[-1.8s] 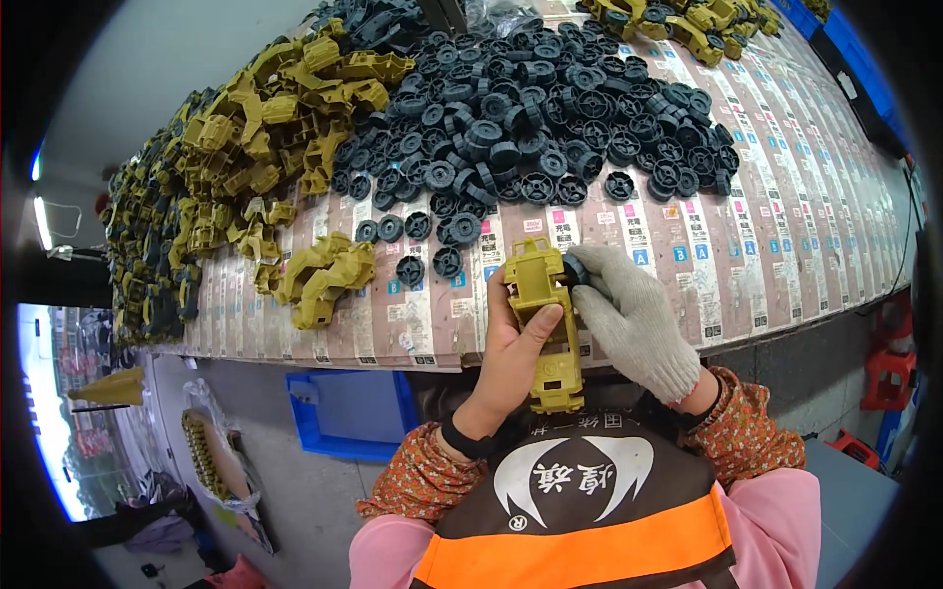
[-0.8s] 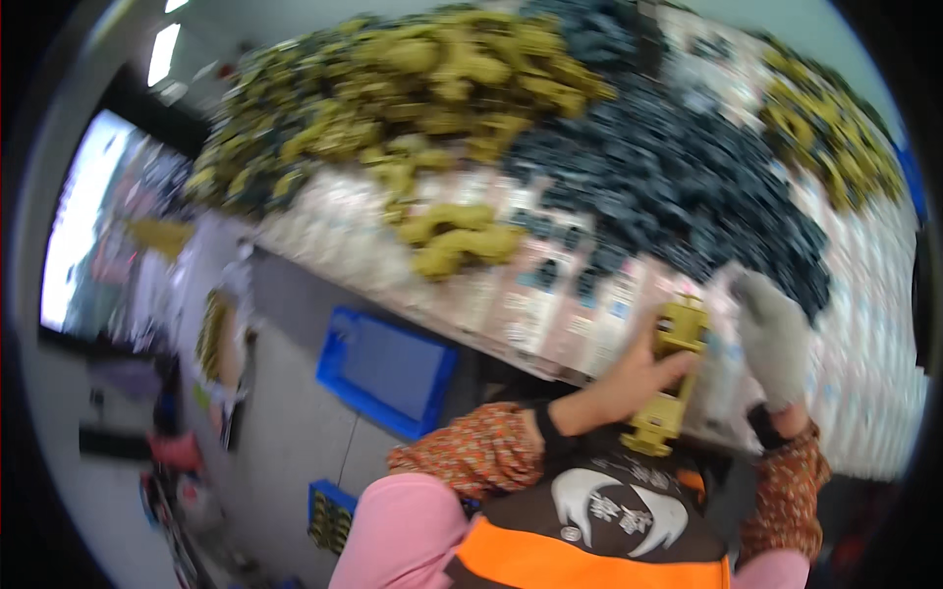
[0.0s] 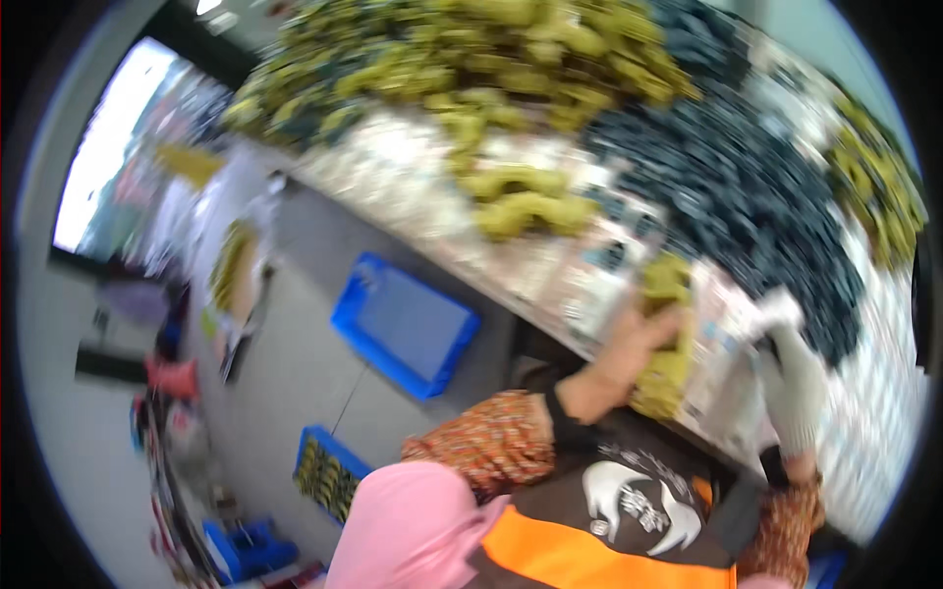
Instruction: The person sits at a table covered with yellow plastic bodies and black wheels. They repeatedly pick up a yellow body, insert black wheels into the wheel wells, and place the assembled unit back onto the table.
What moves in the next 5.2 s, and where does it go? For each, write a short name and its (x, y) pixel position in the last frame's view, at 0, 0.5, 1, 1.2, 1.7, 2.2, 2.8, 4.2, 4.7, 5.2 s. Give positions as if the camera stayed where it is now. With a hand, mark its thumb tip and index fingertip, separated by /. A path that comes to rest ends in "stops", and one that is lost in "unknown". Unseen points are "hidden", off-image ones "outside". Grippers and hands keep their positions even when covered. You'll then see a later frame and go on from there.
yellow toy car body: (665, 336) (653, 332) (660, 327) (668, 335) (681, 356) (698, 342) (661, 361) (693, 396) (643, 351) (658, 349)
black plastic wheel: (766, 343) (719, 386) hidden hidden hidden hidden hidden hidden hidden hidden
black plastic wheel: hidden hidden hidden hidden (821, 337) (821, 337) (816, 337) hidden (711, 330) (731, 309)
left hand: (684, 310)/(682, 294) (685, 313)/(679, 295) (697, 336)/(669, 272) (702, 359)/(676, 282) (715, 373)/(720, 302) (693, 333)/(690, 279) (703, 334)/(691, 280) (721, 417)/(746, 345) (695, 349)/(690, 287) (701, 316)/(703, 319)
right hand: (770, 355)/(772, 338) (704, 397)/(713, 371) (693, 422)/(698, 389) (700, 420)/(704, 388) (751, 391)/(759, 359) (726, 409)/(738, 387) (821, 336)/(832, 327) (759, 399)/(757, 375) (783, 340)/(785, 327) (768, 384)/(777, 349)

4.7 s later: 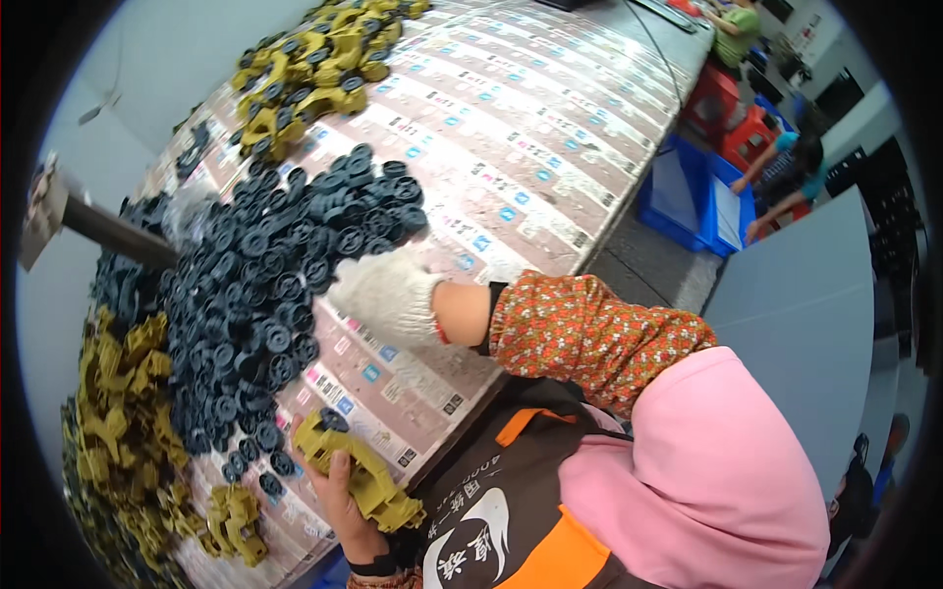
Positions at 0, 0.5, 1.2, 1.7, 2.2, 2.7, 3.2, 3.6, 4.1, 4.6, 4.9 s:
yellow toy car body: (358, 471) (357, 457) (349, 441) (347, 450) (328, 372) (342, 129) (335, 101) stops
black plastic wheel: (333, 421) (312, 401) (288, 415) hidden hidden hidden hidden hidden hidden hidden hidden
black plastic wheel: hidden (372, 369) (387, 437) hidden hidden hidden hidden hidden hidden hidden hidden
black plastic wheel: hidden hidden hidden hidden hidden hidden hidden (344, 168) (347, 183) (391, 338) (391, 353)
left hand: (342, 452)/(301, 421) (314, 437)/(325, 423) (312, 433)/(262, 423) (349, 443)/(259, 462) (293, 413)/(253, 386) (292, 463)/(279, 447) (289, 469)/(278, 455) (279, 443)/(269, 423) (243, 334)/(228, 318) (299, 350)/(257, 314) (209, 451)/(190, 432)
right hand: (372, 309)/(361, 301) (379, 388)/(348, 363) (400, 447)/(377, 424) (427, 461)/(372, 426) (366, 431)/(336, 364) (343, 135)/(351, 157) (327, 102)/(332, 97) (347, 168)/(338, 151) (352, 192)/(347, 174) (404, 339)/(383, 327) (409, 355)/(383, 343)

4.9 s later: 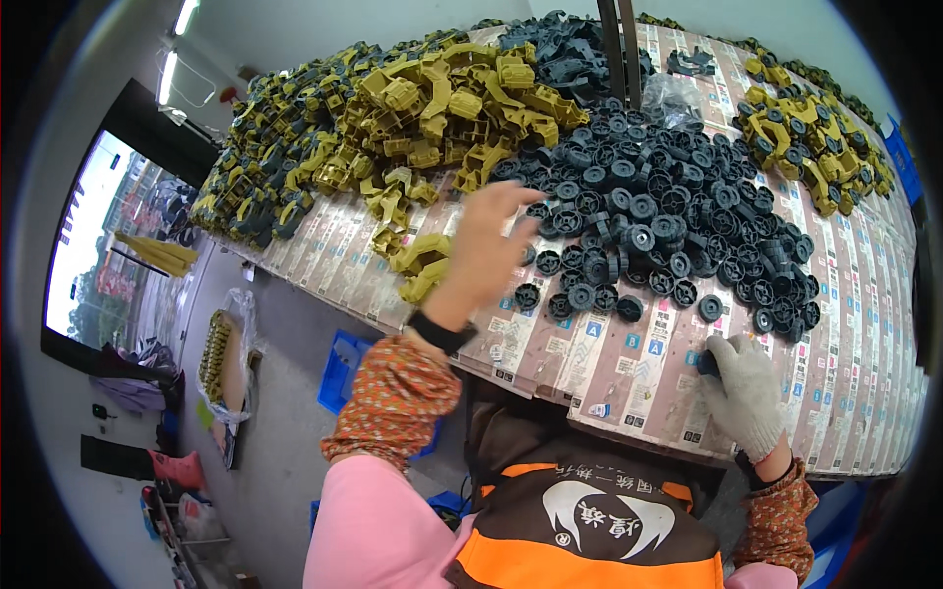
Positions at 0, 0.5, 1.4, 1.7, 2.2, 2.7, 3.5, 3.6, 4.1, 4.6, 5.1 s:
yellow toy car body: (420, 250) (446, 246) (595, 365) (619, 388) (625, 391) (627, 393) (604, 346) (606, 348) (627, 353) (643, 387) (598, 352)
black plastic wheel: (709, 362) (699, 357) (654, 353) (659, 349) (663, 361) (663, 365) (614, 287) (617, 290) hidden hidden hidden
black plastic wheel: (710, 308) (710, 308) (710, 308) (710, 308) (710, 308) (710, 308) (642, 384) (641, 384) hidden hidden hidden
left hand: (530, 224)/(537, 196) (443, 254)/(448, 232) (576, 319)/(610, 326) (624, 367)/(627, 346) (637, 391)/(630, 355) (642, 398)/(634, 361) (606, 322)/(613, 321) (611, 330)/(614, 322) (643, 377)/(616, 325) (645, 405)/(651, 356) (581, 347)/(579, 306)
right hand: (713, 377)/(716, 352) (709, 371)/(709, 348) (660, 369)/(658, 330) (664, 363)/(662, 330) (660, 388)/(673, 345) (673, 380)/(672, 360) (649, 399)/(644, 364) (648, 401)/(645, 366) (637, 431)/(641, 380) (680, 383)/(683, 330) (651, 387)/(647, 375)

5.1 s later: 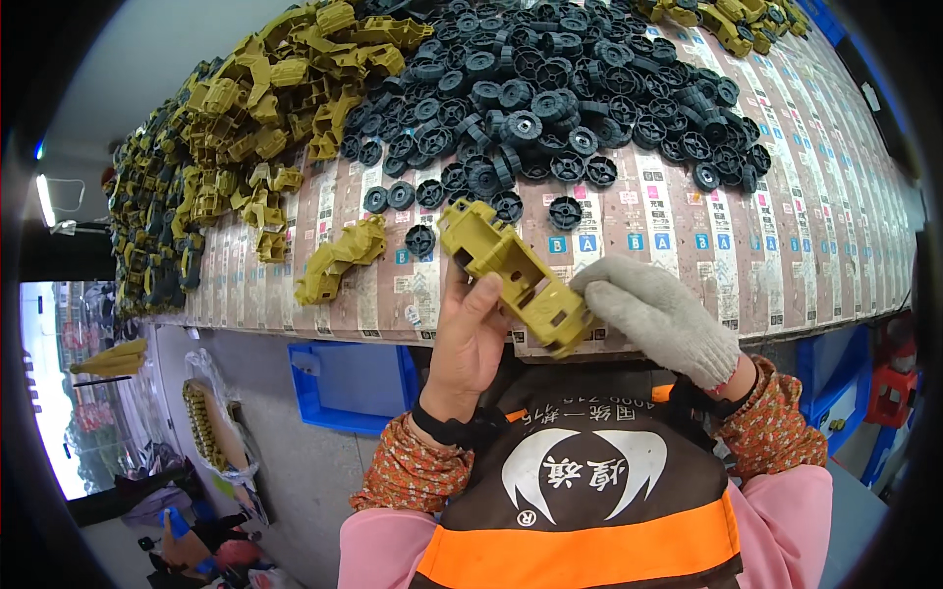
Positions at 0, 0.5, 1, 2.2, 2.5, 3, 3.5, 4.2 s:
yellow toy car body: (516, 277) (495, 296) (535, 304) (507, 277) (502, 270) (495, 262) (539, 232) outside
black plastic wheel: (566, 212) (565, 221) (567, 245) (515, 216) (503, 204) (490, 210) hidden hidden
black plastic wheel: (600, 171) (600, 171) (600, 171) (600, 179) (570, 268) (564, 301) hidden hidden
left hand: (494, 278)/(480, 230) (485, 267)/(490, 243) (547, 288)/(508, 232) (503, 244)/(491, 220) (485, 234)/(479, 213) (501, 241)/(439, 208) (555, 239)/(466, 185) (390, 250)/(384, 228)
right hand: (596, 296)/(588, 281) (580, 216)/(574, 197) (572, 262)/(568, 225) (598, 184)/(602, 168) (581, 280)/(567, 252) (581, 332)/(567, 291) (567, 322)/(583, 243) outside

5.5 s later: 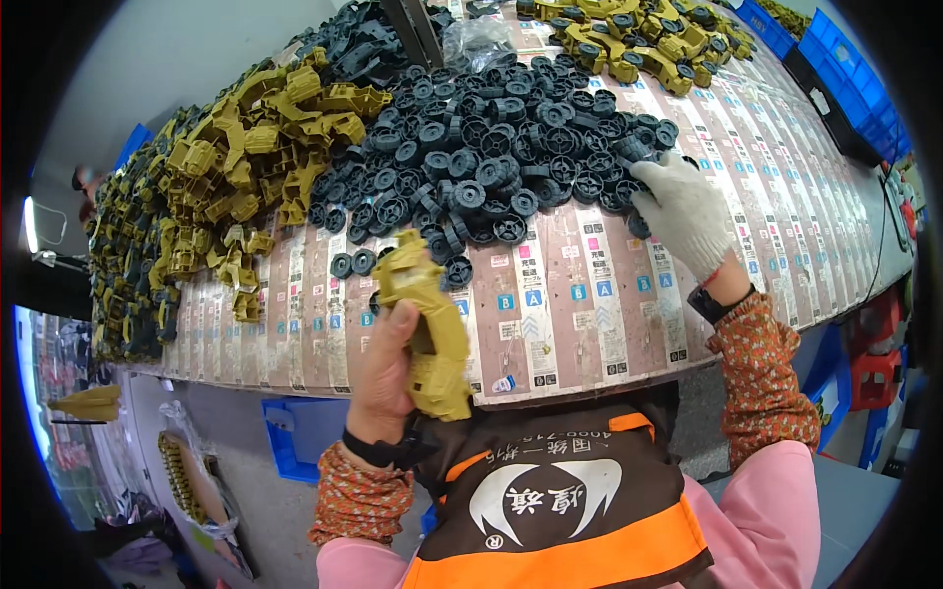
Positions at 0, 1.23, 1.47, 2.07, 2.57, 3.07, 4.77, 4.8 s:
yellow toy car body: (427, 324) (529, 337) (533, 340) (538, 343) (547, 343) (534, 336) (491, 291) (503, 278)
black plastic wheel: (639, 222) (557, 297) (559, 295) (566, 295) hidden hidden hidden hidden
left hand: (397, 301)/(423, 264) (547, 333)/(506, 282) (549, 335)/(513, 285) (555, 337)/(518, 289) (569, 352)/(535, 296) (549, 321)/(526, 280) (517, 294)/(463, 224) (525, 286)/(470, 214)
right hand: (646, 190)/(643, 177) (568, 315)/(556, 278) (573, 307)/(558, 284) (574, 309)/(567, 280) (583, 338)/(571, 304) (653, 237)/(644, 217) (567, 383)/(573, 344) (571, 380)/(577, 341)

